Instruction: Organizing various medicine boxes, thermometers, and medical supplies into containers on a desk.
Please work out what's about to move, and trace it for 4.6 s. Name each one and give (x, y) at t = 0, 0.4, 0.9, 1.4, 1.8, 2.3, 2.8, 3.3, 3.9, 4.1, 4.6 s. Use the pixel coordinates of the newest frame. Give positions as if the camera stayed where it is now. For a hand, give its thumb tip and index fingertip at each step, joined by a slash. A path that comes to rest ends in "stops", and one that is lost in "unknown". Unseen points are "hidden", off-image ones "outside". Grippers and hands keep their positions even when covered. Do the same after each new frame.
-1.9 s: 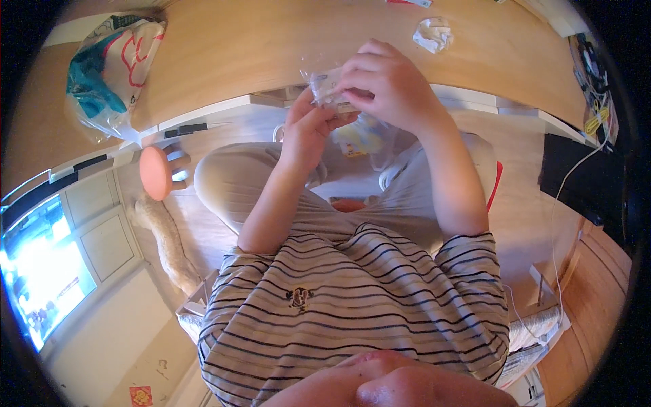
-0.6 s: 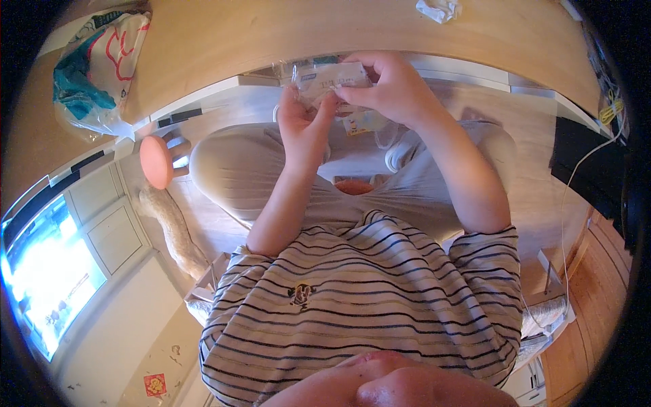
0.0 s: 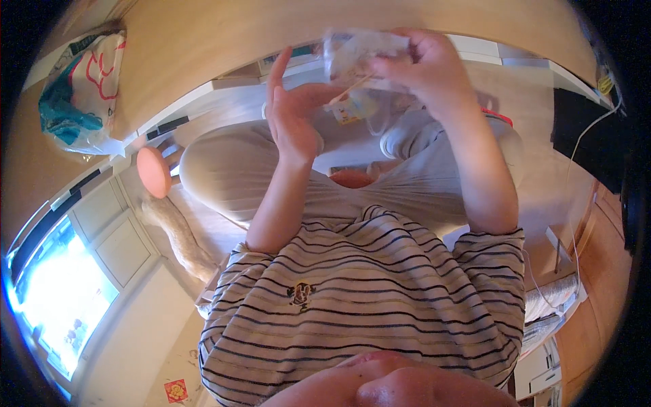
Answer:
clear plastic packaging with white label: (361, 55) (517, 49) (509, 44) (398, 88) hidden hidden hidden hidden hidden hidden hidden
translucent white plastic bag: (366, 106) (366, 106) (359, 96) (350, 119) (315, 132) (288, 128) (236, 120) (238, 76) (240, 75) (238, 75) (238, 109)
yellow cardboard package: (351, 107) (351, 107) (351, 107) (351, 107) (351, 107) (351, 107) (348, 99) (355, 102) (351, 107) (344, 103) (367, 94)
left hand: (296, 90)/(291, 56) (338, 111)/(322, 96) (327, 99)/(322, 98) (333, 82)/(335, 92) (307, 95)/(314, 102) (292, 117)/(293, 117) (260, 116)/(252, 115) (258, 116)/(253, 110) (262, 112)/(260, 107) (262, 109)/(259, 106) (265, 100)/(261, 97)
right hand: (372, 62)/(369, 46) (523, 36)/(512, 10) (521, 42)/(509, 13) (399, 95)/(408, 84) (362, 125)/(355, 115) (319, 127)/(320, 118) (369, 96)/(378, 91) (360, 110)/(375, 106) (358, 114)/(374, 112) (355, 113)/(371, 109) (375, 103)/(387, 96)

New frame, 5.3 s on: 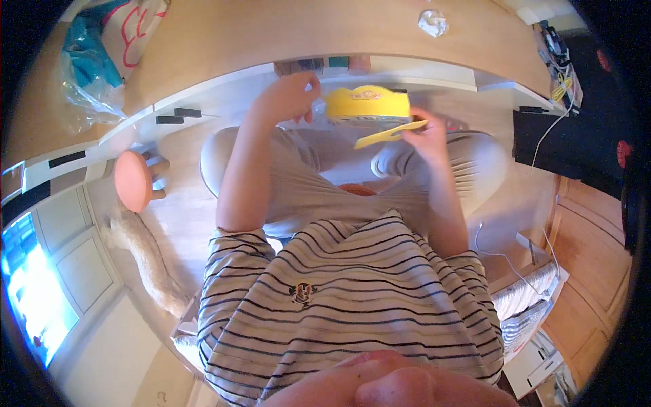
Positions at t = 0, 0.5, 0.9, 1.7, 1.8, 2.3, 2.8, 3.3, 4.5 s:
translucent white plastic bag: (325, 137) (331, 128) (324, 127) (355, 125) (355, 127) (340, 127) (338, 135) (359, 113) (344, 111)
yellow cardboard package: (370, 110) (340, 100) (333, 111) (376, 116) (373, 118) (351, 116) (374, 94) (409, 87) (351, 101)
left hand: (317, 86)/(313, 91) (315, 84)/(314, 89) (316, 63)/(318, 67) (328, 107)/(326, 107) (325, 113)/(324, 109) (328, 128)/(324, 111) (342, 127)/(346, 122) (339, 126)/(344, 123) (324, 121)/(313, 102)
right hand: (401, 130)/(402, 110) (355, 116)/(358, 102) (336, 123)/(341, 107) (394, 123)/(394, 122) (396, 120)/(395, 121) (443, 46)/(442, 46) (440, 21)/(439, 19) (386, 133)/(387, 123) (371, 98)/(376, 96)

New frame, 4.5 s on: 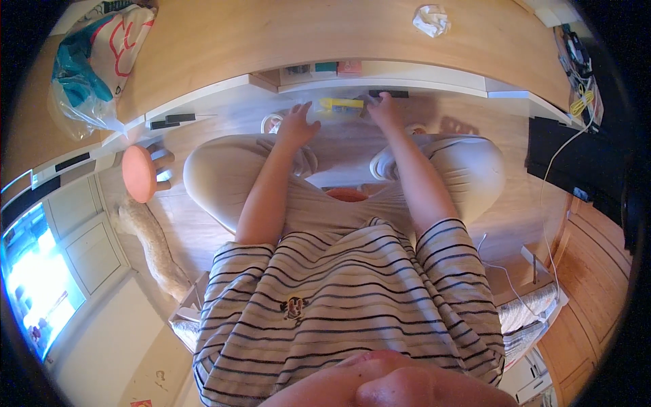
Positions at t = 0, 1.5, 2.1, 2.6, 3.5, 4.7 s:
crumpled white tissue: (431, 20) (436, 28) (357, 56) (473, 51) (346, 45) (330, 67)
left hand: (318, 123)/(308, 102) (340, 42)/(381, 44) (350, 59)/(374, 53) (346, 40)/(392, 49) (339, 49)/(376, 51) (326, 61)/(354, 56)
right hand: (370, 99)/(377, 96) (437, 25)/(438, 21) (363, 64)/(358, 57) (475, 45)/(476, 43) (356, 47)/(349, 40) (344, 67)/(334, 61)

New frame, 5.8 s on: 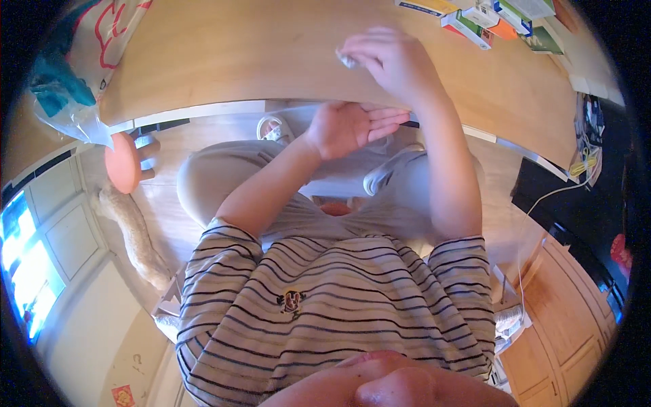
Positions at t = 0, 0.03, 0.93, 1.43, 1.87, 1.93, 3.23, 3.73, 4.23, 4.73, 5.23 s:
crumpled white tissue: (347, 59) (346, 66) (413, 27) (339, 80) (362, 102) (389, 74) (358, 127) (335, 137) (326, 133) hidden hidden
left hand: (354, 83)/(397, 100) (353, 84)/(396, 100) (352, 82)/(397, 100) (345, 85)/(387, 98) (346, 85)/(384, 93) (351, 82)/(394, 95) (353, 92)/(375, 94) (333, 118)/(362, 122) (321, 118)/(334, 119) (311, 109)/(320, 113) (303, 105)/(319, 105)
right hand: (358, 41)/(352, 37) (359, 53)/(352, 49) (416, 17)/(419, 14) (354, 80)/(346, 74) (378, 103)/(372, 93) (395, 80)/(391, 71) (370, 128)/(360, 121) (509, 128)/(502, 123) (510, 129)/(506, 125) (500, 128)/(494, 125) (314, 141)/(311, 133)

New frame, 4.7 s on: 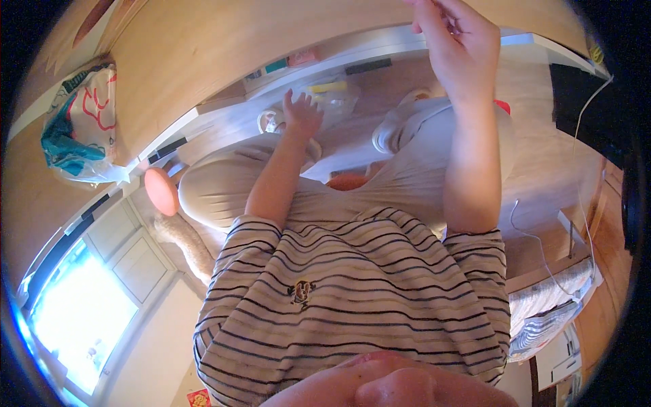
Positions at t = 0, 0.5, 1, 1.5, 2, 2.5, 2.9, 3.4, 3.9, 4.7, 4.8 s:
translucent white plastic bag: (334, 102) (334, 102) (334, 102) (334, 102) (326, 108) (317, 108) (327, 87) (326, 91) (324, 95) (314, 107) (317, 107)
yellow cardboard package: (329, 92) (329, 92) (329, 92) (329, 92) (330, 94) (324, 93) (335, 78) (331, 82) (328, 85) (321, 95) (323, 94)
left hand: (290, 91)/(308, 92) (285, 90)/(305, 84) (282, 91)/(304, 88) (291, 89)/(311, 87) (308, 89)/(309, 85) (277, 110)/(282, 103) (309, 122)/(306, 123) (311, 125)/(310, 121) (300, 116)/(293, 104) (292, 111)/(290, 104) (292, 107)/(291, 101)
right hand: (415, 3)/(409, 5) (292, 117)/(290, 112) (304, 117)/(302, 105) (312, 114)/(308, 100) (335, 116)/(339, 114) (381, 95)/(382, 98) (397, 79)/(399, 81) (404, 93)/(405, 95) (392, 99)/(393, 102) (349, 96)/(361, 85) (359, 96)/(371, 88)

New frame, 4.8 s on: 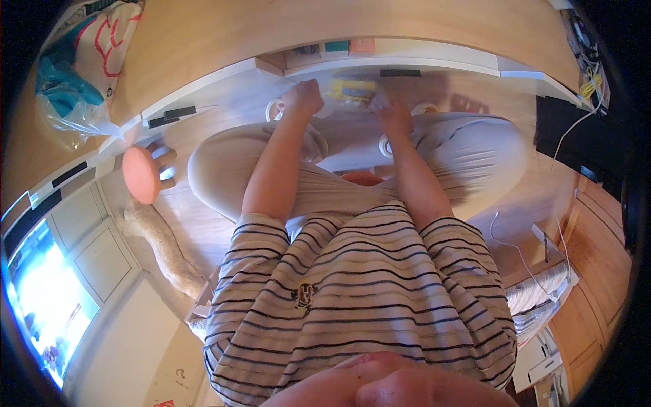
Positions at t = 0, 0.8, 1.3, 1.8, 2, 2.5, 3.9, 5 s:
translucent white plastic bag: (351, 99) (392, 89) (413, 78) (384, 63) (376, 70) (369, 62) (388, 69) (211, 14)
yellow cardboard package: (353, 90) (399, 82) (418, 68) hidden hidden hidden (361, 69) (215, 25)
clear bag with teal cloth: (67, 90) (67, 90) (67, 90) (67, 90) (67, 90) (67, 90) (67, 90) (52, 92)
left hand: (314, 98)/(312, 92) (315, 103)/(313, 87) (368, 32)/(369, 24) (375, 54)/(385, 45) (376, 52)/(387, 42) (386, 32)/(400, 43) (331, 18)/(325, 16) (100, 72)/(57, 83)
right hand: (380, 99)/(391, 93) (469, 90)/(469, 86) (471, 61)/(484, 26) (390, 55)/(392, 24) (375, 64)/(376, 35) (395, 52)/(391, 36) (474, 31)/(471, 40) (463, 28)/(458, 31)

